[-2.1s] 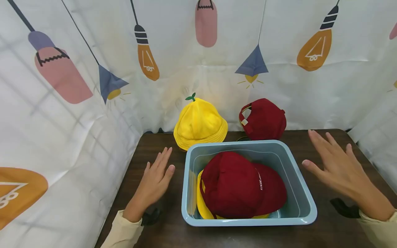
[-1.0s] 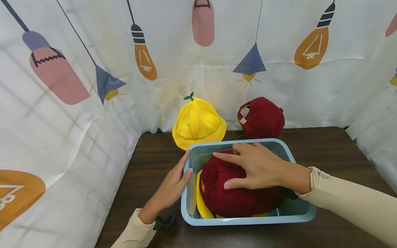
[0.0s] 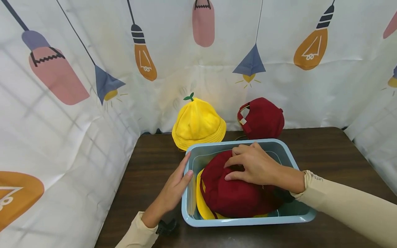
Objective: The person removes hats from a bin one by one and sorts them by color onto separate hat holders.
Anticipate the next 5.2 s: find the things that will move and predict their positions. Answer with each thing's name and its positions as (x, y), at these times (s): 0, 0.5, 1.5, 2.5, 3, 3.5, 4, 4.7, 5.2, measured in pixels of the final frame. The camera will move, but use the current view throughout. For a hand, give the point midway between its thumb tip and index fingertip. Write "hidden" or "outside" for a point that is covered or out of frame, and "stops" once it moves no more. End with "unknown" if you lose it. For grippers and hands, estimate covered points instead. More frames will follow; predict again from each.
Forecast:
dark red baseball cap: (239, 187) (240, 186) (253, 156) (291, 96) (288, 88) (265, 98) (267, 106) (266, 114) (265, 114)
right hand: (220, 176) (225, 169) (262, 133) (311, 61) (301, 54) (263, 70) (269, 77) (268, 96) (270, 100)

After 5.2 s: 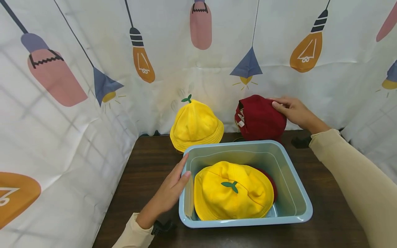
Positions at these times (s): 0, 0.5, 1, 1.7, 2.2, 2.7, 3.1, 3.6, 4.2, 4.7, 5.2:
dark red baseball cap: (262, 116) (261, 116) (262, 117) (262, 118) (260, 119) (259, 119) (253, 118) stops
left hand: (182, 163) (189, 141) (235, 101) (247, 104) (244, 105) (245, 104) (239, 100) (194, 120) (181, 151) (184, 160) (183, 161)
right hand: (267, 102) (273, 102) (285, 110) (275, 121) (272, 122) (272, 121) (285, 103) (261, 113) (225, 170) (224, 189) (224, 188)

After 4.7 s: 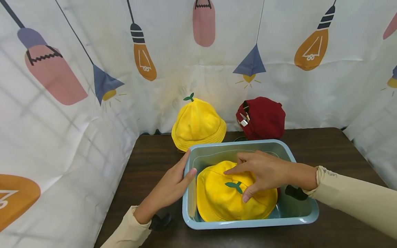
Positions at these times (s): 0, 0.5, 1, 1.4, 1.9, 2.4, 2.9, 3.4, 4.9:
yellow hat with green sprout: (236, 192) (236, 191) (237, 191) (239, 185) (248, 176) (236, 141) (212, 110) (194, 100) (197, 121)
right hand: (229, 190) (228, 189) (230, 180) (237, 169) (251, 149) (235, 103) (204, 73) (185, 68) (201, 100)

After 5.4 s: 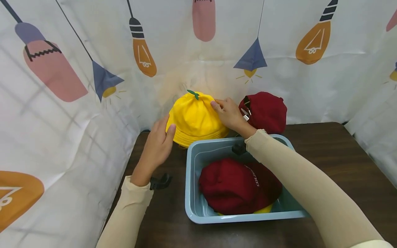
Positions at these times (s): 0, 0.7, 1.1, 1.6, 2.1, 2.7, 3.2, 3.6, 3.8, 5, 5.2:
dark red baseball cap: (238, 186) (238, 186) (238, 186) (238, 186) (238, 186) (237, 188) (237, 189) (238, 183) (241, 177) (272, 115) (279, 96)
left hand: (167, 120) (175, 105) (175, 107) (173, 111) (182, 146) (189, 160) stops
right hand: (205, 101) (208, 111) (209, 115) (209, 112) (210, 160) (214, 184) (218, 184) (227, 172) (236, 164) (289, 92) (298, 71)

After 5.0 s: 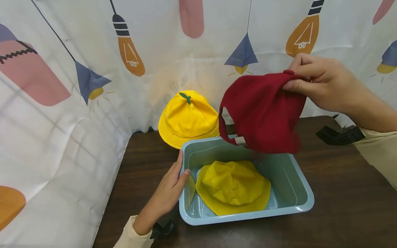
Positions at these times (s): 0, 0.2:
dark red baseball cap: (264, 112) (270, 93)
right hand: (279, 88) (288, 66)

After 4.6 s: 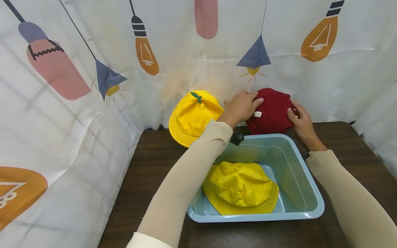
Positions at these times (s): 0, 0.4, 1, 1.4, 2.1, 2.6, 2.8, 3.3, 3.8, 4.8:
plain yellow bucket hat: (240, 187) (240, 187) (240, 187) (240, 187) (240, 187) (240, 187) (240, 187) (239, 187) (240, 187) (243, 151)
left hand: (256, 95) (256, 96) (255, 95) (253, 87) (190, 128) (188, 155) (188, 158) (188, 159) unknown
right hand: (284, 105) (282, 112) (284, 110) (287, 89) (233, 144) (225, 171) (226, 175) (229, 181) (231, 177) (248, 125)

